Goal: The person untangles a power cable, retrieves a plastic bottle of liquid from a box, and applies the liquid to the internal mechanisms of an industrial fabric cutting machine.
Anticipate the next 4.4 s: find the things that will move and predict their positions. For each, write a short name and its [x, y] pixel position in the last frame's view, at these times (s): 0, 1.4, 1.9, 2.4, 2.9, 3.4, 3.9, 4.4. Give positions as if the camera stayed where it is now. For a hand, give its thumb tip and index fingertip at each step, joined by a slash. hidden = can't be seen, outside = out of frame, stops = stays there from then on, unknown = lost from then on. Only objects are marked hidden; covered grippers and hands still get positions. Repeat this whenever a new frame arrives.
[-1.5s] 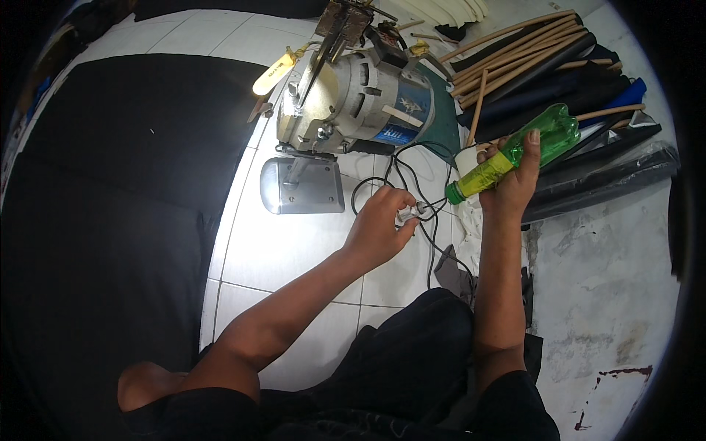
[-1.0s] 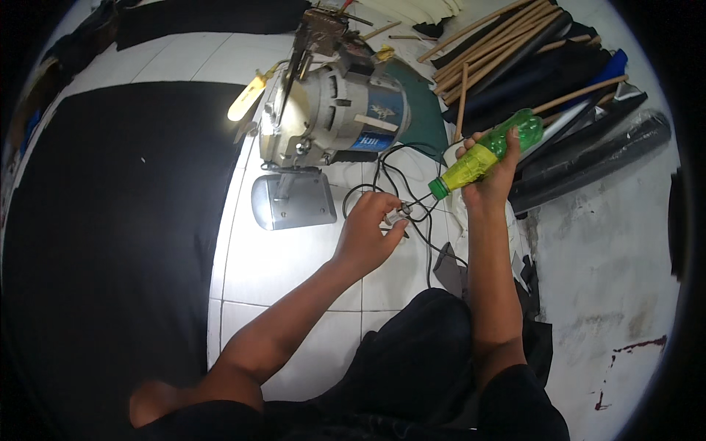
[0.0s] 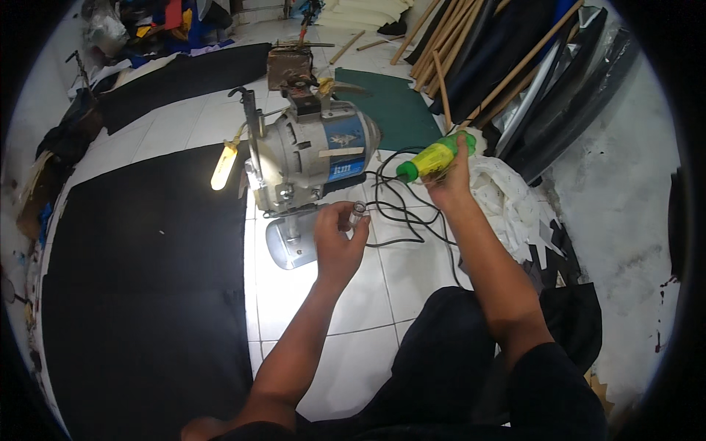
small clear oil cup: [357, 213] [290, 214] [293, 215] [289, 206] stops
left hand: [366, 220]/[353, 207] [298, 217]/[289, 210] [301, 218]/[293, 211] [296, 210]/[287, 204] [297, 207]/[288, 199] stops
right hand: [464, 134]/[439, 143] [466, 132]/[443, 136] [468, 131]/[445, 136] [467, 130]/[444, 135] [464, 130]/[442, 136] [464, 130]/[441, 137] [463, 131]/[441, 139] [444, 139]/[429, 147]

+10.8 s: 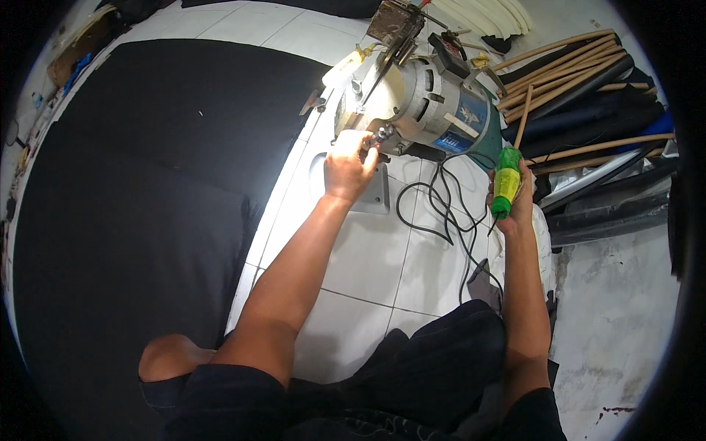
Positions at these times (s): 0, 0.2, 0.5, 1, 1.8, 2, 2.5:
green plastic bottle with yellow label: [506, 182] [507, 182] [507, 182] [507, 184] [498, 196] [482, 224] [417, 372]
left hand: [376, 148]/[370, 137] [377, 148]/[370, 139] [377, 147]/[369, 140] [378, 147]/[369, 142] [364, 198]/[351, 189] [377, 258]/[367, 245] [203, 433]/[184, 416]
right hand: [522, 160]/[503, 163] [523, 160]/[505, 164] [523, 159]/[504, 163] [526, 161]/[504, 164] [511, 171]/[491, 179] [493, 201]/[475, 210] [426, 325]/[404, 353]

